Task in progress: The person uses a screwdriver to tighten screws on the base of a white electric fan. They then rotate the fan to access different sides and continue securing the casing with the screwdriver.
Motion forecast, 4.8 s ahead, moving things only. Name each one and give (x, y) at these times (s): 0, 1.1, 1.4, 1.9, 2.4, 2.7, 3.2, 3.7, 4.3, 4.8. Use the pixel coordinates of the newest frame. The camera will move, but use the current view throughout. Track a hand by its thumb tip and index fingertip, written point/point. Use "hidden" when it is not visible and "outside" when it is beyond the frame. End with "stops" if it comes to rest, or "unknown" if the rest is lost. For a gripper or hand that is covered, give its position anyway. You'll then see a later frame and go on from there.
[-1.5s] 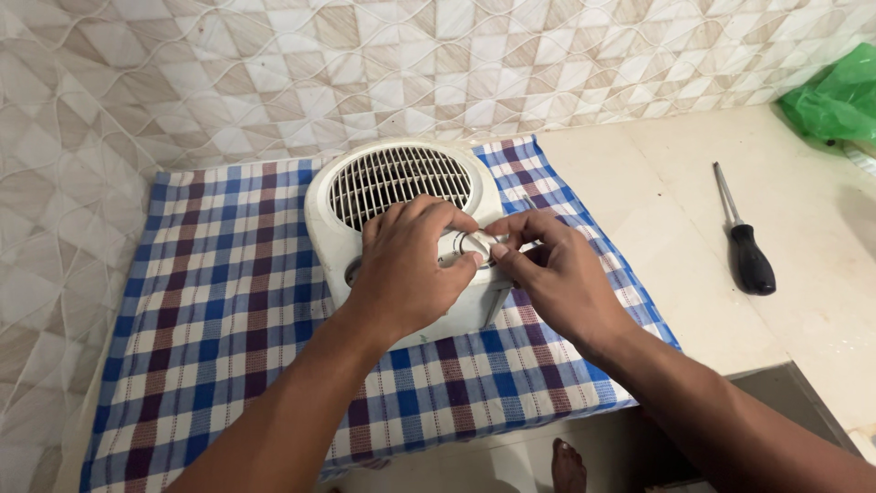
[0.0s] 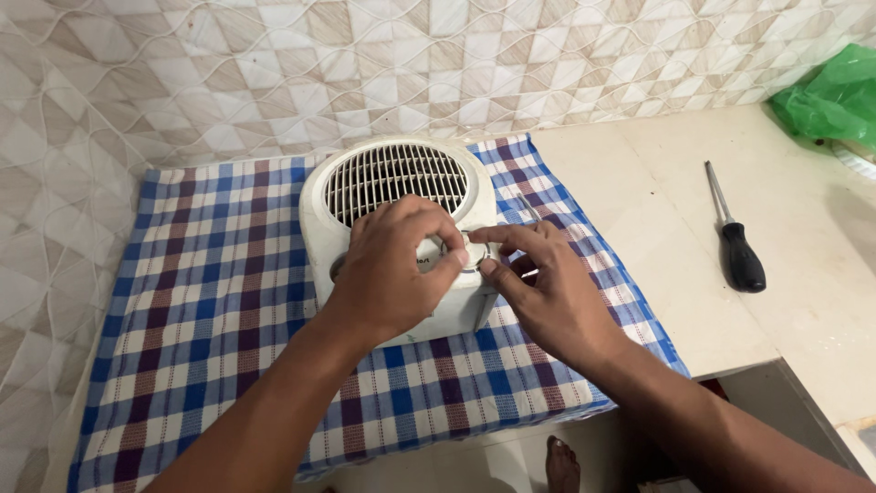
left hand: (462, 258)/(457, 250) (454, 259)/(442, 253) (451, 267)/(440, 254) (459, 261)/(447, 211) (465, 265)/(441, 196) (463, 265)/(444, 197) (455, 258)/(449, 202) (450, 253)/(451, 206) (466, 260)/(449, 208) (443, 254)/(441, 200)
right hand: (480, 262)/(474, 239) (475, 238)/(502, 213) (471, 237)/(501, 215) (470, 228)/(465, 231) (451, 234)/(465, 226) (446, 239)/(469, 224) (471, 219)/(466, 230) (471, 237)/(474, 227) (469, 225)/(449, 252) (472, 252)/(449, 256)

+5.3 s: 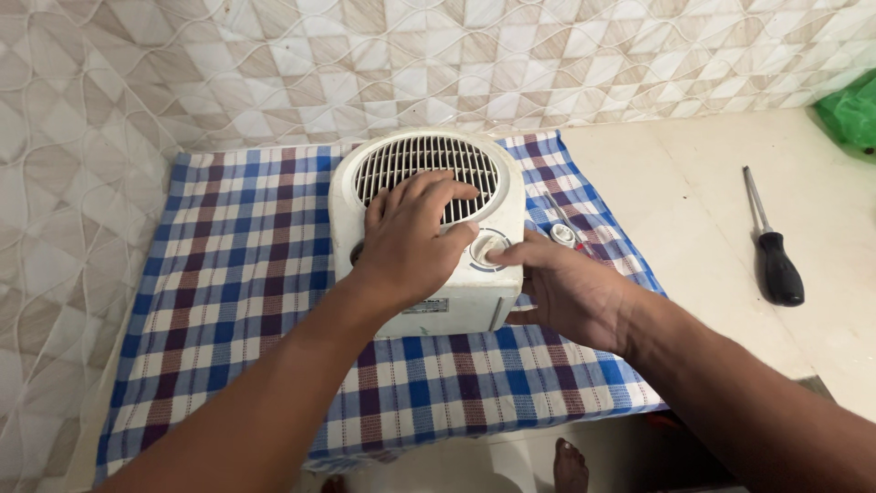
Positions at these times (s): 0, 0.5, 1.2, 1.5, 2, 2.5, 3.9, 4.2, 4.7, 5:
left hand: (472, 231)/(473, 196) (465, 254)/(480, 198) (471, 241)/(478, 246) (465, 240)/(468, 251) (461, 243)/(474, 259) (486, 294)/(493, 245) (509, 291)/(507, 245) (502, 287)/(502, 257) (504, 287)/(481, 248) (507, 288)/(486, 254)
right hand: (493, 248)/(479, 246) (499, 239)/(481, 255) (509, 229)/(480, 249) (502, 251)/(485, 247) (495, 242)/(491, 242) (502, 249)/(490, 246) (483, 240)/(493, 237) (524, 222)/(490, 242) (516, 228)/(492, 251) (515, 231)/(493, 250)

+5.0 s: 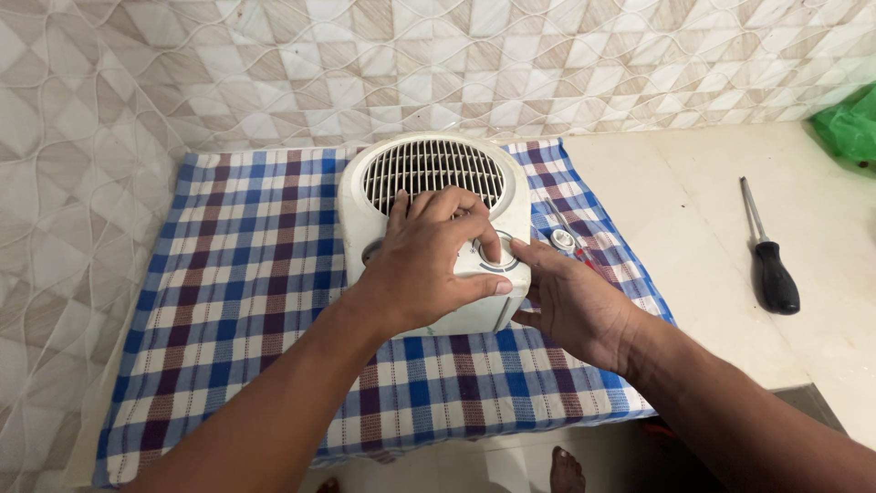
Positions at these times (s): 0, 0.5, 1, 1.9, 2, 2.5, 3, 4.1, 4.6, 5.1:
white electric fan heater: (434, 231) (433, 233) (433, 232) (436, 231) (435, 232) (435, 231) (435, 231) (439, 229) (445, 219) (451, 223)
white round control knob: (497, 251) (497, 252) (496, 254) (497, 254) (497, 255) (497, 247) (500, 247) (500, 242) (514, 214) (518, 230)
left hand: (507, 297)/(486, 263) (507, 299)/(494, 241) (510, 296)/(514, 242) (512, 299)/(481, 254) (509, 299)/(481, 252) (516, 289)/(495, 223) (519, 290)/(502, 238) (373, 207)/(374, 242) (385, 198)/(383, 239) (426, 235)/(382, 210)
right hand: (515, 239)/(492, 259) (496, 255)/(496, 249) (524, 222)/(496, 249) (515, 237)/(496, 261) (513, 239)/(495, 260) (513, 233)/(499, 253) (499, 242)/(503, 245) (509, 239)/(503, 255) (516, 207)/(511, 231) (559, 229)/(550, 236)

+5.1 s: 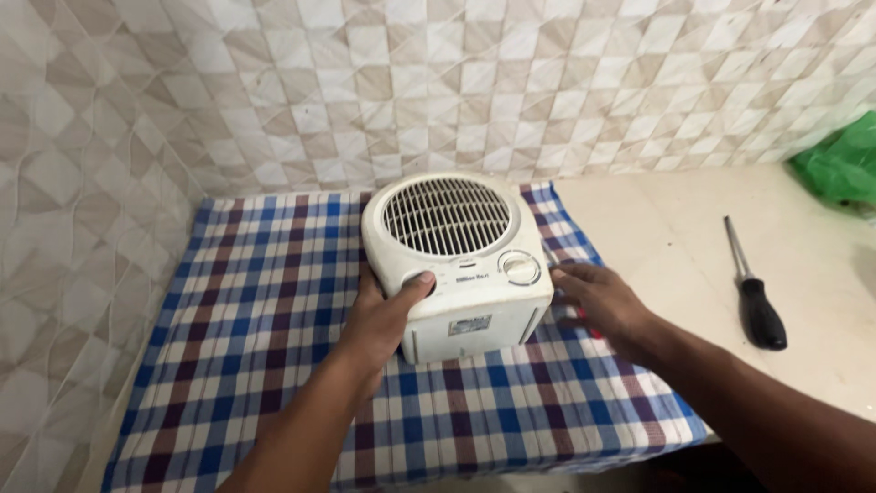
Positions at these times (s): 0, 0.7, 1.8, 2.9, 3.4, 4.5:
white round control knob: hidden hidden (430, 249) (460, 220) (451, 230) (439, 244)
left hand: (433, 273)/(392, 252) (421, 274)/(382, 260) (434, 288)/(422, 278) (450, 303)/(432, 288) (451, 309)/(420, 250) (435, 254)/(424, 244)
right hand: (556, 267)/(549, 274) (555, 268)/(552, 256) (451, 242)/(432, 231) (480, 206)/(454, 224) (467, 230)/(449, 224) (454, 233)/(438, 241)

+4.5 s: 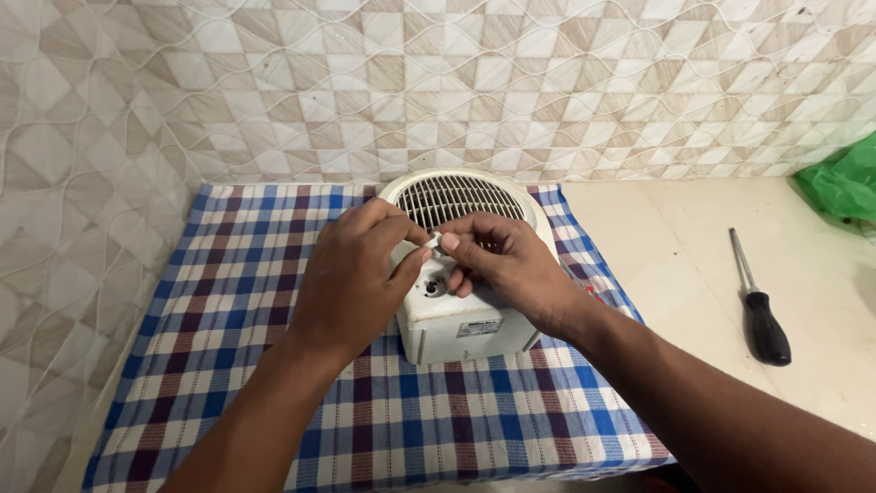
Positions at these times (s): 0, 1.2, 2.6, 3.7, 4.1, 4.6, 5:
white round control knob: (435, 244) (433, 278) (426, 292) (430, 281) stops
left hand: (430, 254)/(419, 243) (436, 293)/(430, 265) (424, 286)/(396, 271) (426, 286)/(368, 250) (447, 289)/(430, 273) (449, 279)/(429, 285) (453, 284)/(437, 275)
right hand: (451, 233)/(434, 241) (457, 246)/(440, 242) (423, 292)/(430, 266) (444, 240)/(437, 239) (474, 237)/(458, 240) stops

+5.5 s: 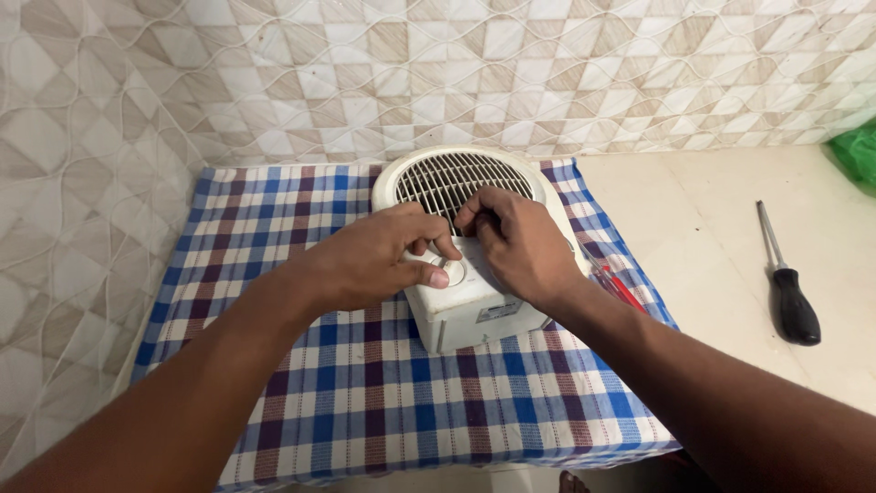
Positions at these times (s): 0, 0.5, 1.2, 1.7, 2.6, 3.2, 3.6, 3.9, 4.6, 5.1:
left hand: (450, 282)/(451, 265) (452, 287)/(434, 269) (453, 270)/(451, 263) (450, 267)/(466, 265) (450, 272)/(467, 277) (461, 283)/(438, 278) (464, 280)/(441, 281) (464, 276)/(439, 275) (462, 276)/(434, 275) (459, 265)/(431, 273)
right hand: (480, 222)/(467, 223) (479, 223)/(464, 225) (479, 224)/(464, 227) (481, 226)/(467, 232) (481, 225)/(466, 232) (483, 225)/(467, 228) (487, 224)/(470, 225) (490, 223)/(472, 223) (498, 198)/(483, 208) (524, 232)/(496, 226)

